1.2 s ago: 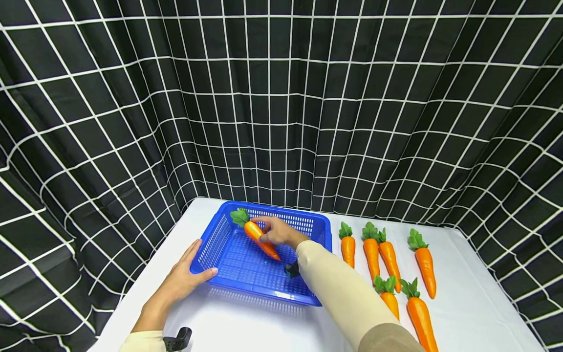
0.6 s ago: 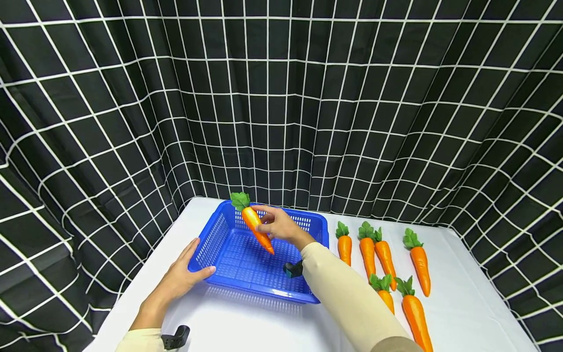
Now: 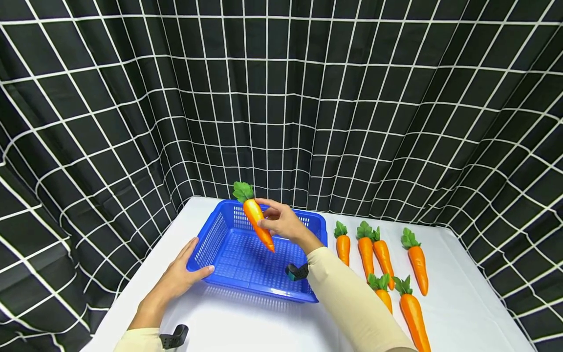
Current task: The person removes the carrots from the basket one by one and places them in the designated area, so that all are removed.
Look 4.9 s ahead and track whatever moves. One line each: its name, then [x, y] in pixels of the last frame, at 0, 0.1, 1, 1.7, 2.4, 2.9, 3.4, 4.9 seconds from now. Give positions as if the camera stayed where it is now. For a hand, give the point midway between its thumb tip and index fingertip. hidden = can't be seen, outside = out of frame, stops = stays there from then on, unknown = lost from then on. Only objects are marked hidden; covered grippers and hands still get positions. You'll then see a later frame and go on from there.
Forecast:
orange toy carrot with green leaves: [257, 218] [257, 218] [269, 215] [293, 219] [334, 226] [359, 230] [381, 236] [451, 269]
right hand: [262, 213] [262, 212] [278, 208] [303, 211] [346, 218] [373, 225] [398, 231] [469, 264]

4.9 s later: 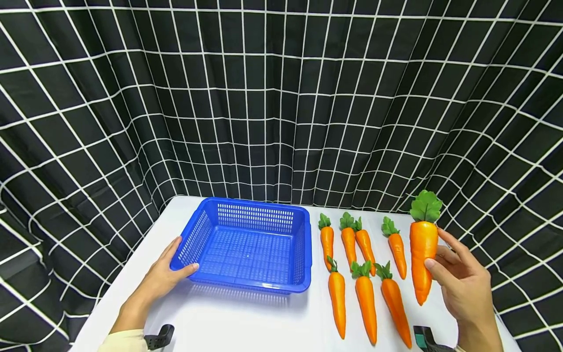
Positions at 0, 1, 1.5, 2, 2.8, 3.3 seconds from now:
orange toy carrot with green leaves: [423, 252] [430, 277] [428, 293] [424, 300] [419, 307] [421, 307]
right hand: [439, 247] [443, 268] [436, 283] [431, 288] [426, 300] [429, 297]

